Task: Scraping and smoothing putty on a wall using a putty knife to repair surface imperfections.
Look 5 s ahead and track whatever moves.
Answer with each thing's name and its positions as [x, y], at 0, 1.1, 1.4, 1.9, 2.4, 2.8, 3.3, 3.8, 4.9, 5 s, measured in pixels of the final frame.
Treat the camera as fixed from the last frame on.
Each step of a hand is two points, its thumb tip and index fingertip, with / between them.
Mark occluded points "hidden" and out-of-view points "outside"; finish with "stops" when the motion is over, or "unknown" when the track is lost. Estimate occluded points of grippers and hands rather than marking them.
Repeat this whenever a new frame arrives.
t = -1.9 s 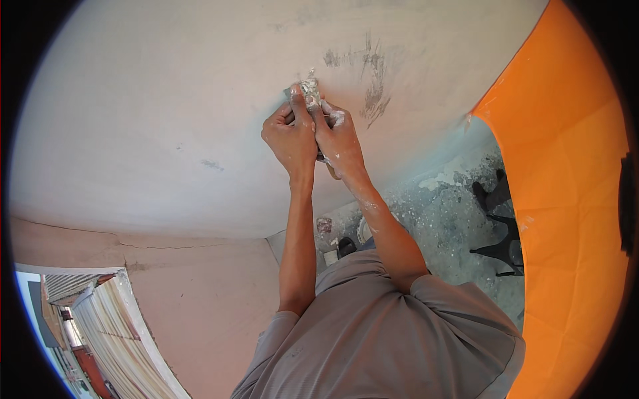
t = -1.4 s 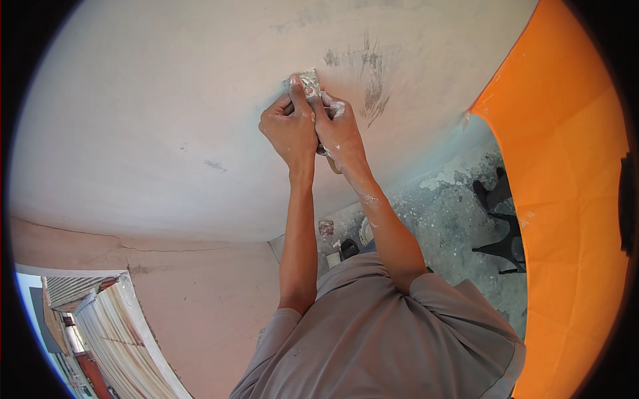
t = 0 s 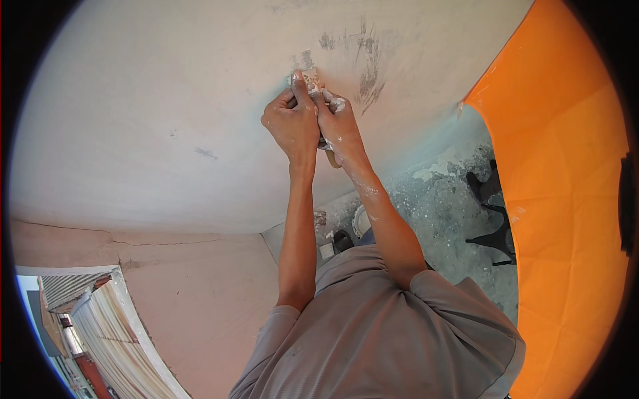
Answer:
metal putty knife with wooden handle: [313, 105] [314, 119] [315, 118] [309, 126] [313, 129] [312, 129] [307, 136] [308, 130] [307, 120] [309, 118]
left hand: [302, 76]/[313, 94] [301, 92]/[314, 101] [301, 92]/[313, 107] [300, 110]/[316, 109] [303, 116]/[318, 115] [303, 116]/[321, 119] [298, 121]/[316, 120] [299, 114]/[313, 116] [300, 102]/[314, 109] [301, 93]/[315, 102]
right hand: [313, 92]/[304, 108] [313, 104]/[307, 123] [313, 105]/[307, 124] [311, 117]/[304, 131] [313, 120]/[306, 131] [313, 122]/[307, 134] [309, 126]/[304, 139] [310, 122]/[303, 136] [309, 111]/[302, 130] [313, 102]/[303, 122]

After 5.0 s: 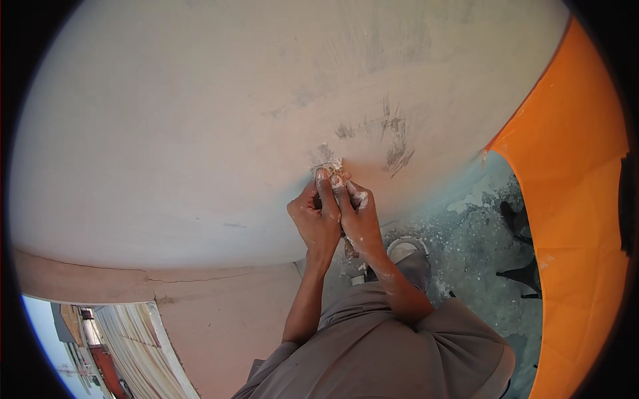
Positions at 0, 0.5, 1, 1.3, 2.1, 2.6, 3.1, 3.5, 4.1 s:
left hand: [322, 170]/[339, 174] [321, 175]/[337, 181] [320, 179]/[337, 181] [319, 180]/[336, 183] [314, 180]/[331, 179] [314, 180]/[330, 181] [312, 179]/[328, 179] [309, 177]/[329, 177] [308, 173]/[327, 174]
right hand: [336, 176]/[328, 194] [332, 184]/[322, 196] [332, 185]/[327, 201] [332, 185]/[326, 199] [325, 185]/[321, 193] [325, 188]/[324, 202] [324, 187]/[322, 199] [322, 184]/[322, 200] [321, 182]/[320, 198]

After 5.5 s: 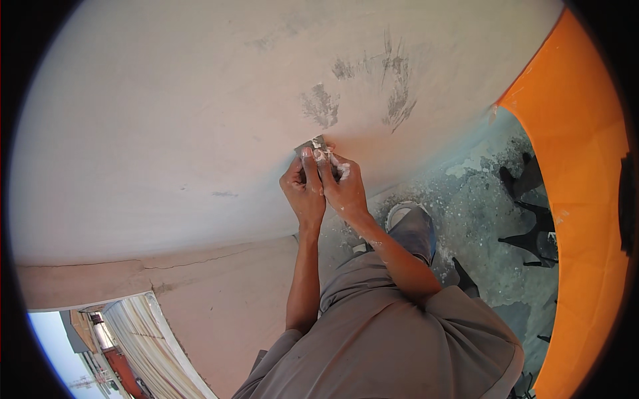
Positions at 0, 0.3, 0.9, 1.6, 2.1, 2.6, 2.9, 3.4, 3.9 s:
metal putty knife with wooden handle: [318, 168] [314, 168] [316, 164] [316, 165] [316, 161] [316, 162] [319, 160] [299, 143] [414, 172]
left hand: [306, 149]/[323, 145] [303, 147]/[321, 146] [306, 146]/[325, 143] [307, 145]/[321, 147] [301, 142]/[320, 143] [306, 138]/[323, 138] [305, 137]/[327, 132] [274, 118]/[301, 123] [324, 175]/[335, 176]
right hand: [317, 155]/[314, 169] [315, 153]/[310, 171] [317, 152]/[315, 164] [317, 150]/[312, 167] [315, 147]/[310, 164] [318, 145]/[316, 163] [321, 141]/[320, 150] [295, 120]/[293, 129] [411, 158]/[407, 175]

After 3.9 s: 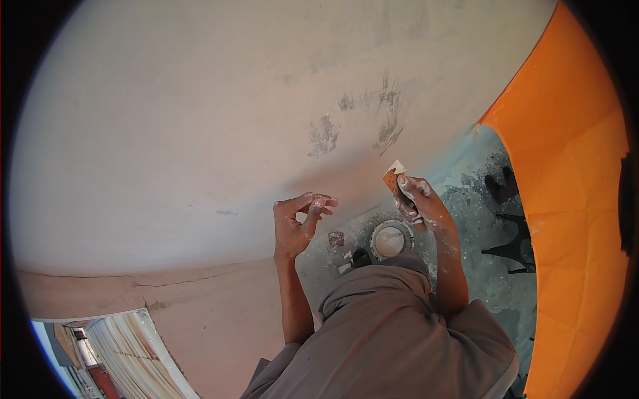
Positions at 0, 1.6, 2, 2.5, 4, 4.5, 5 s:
metal putty knife with wooden handle: [404, 194] [334, 174] [319, 180] [321, 183] [324, 171] [323, 173] [326, 180]
left hand: [324, 197]/[333, 198] [332, 175]/[336, 168] [312, 162]/[321, 178] [310, 163]/[322, 185] [312, 149]/[327, 175] [311, 152]/[327, 163] [311, 152]/[326, 172]
right hand: [401, 180]/[398, 196] [337, 172]/[332, 177] [317, 177]/[310, 173] [321, 178]/[314, 171] [324, 169]/[316, 165] [324, 168]/[317, 164] [322, 171]/[314, 169]

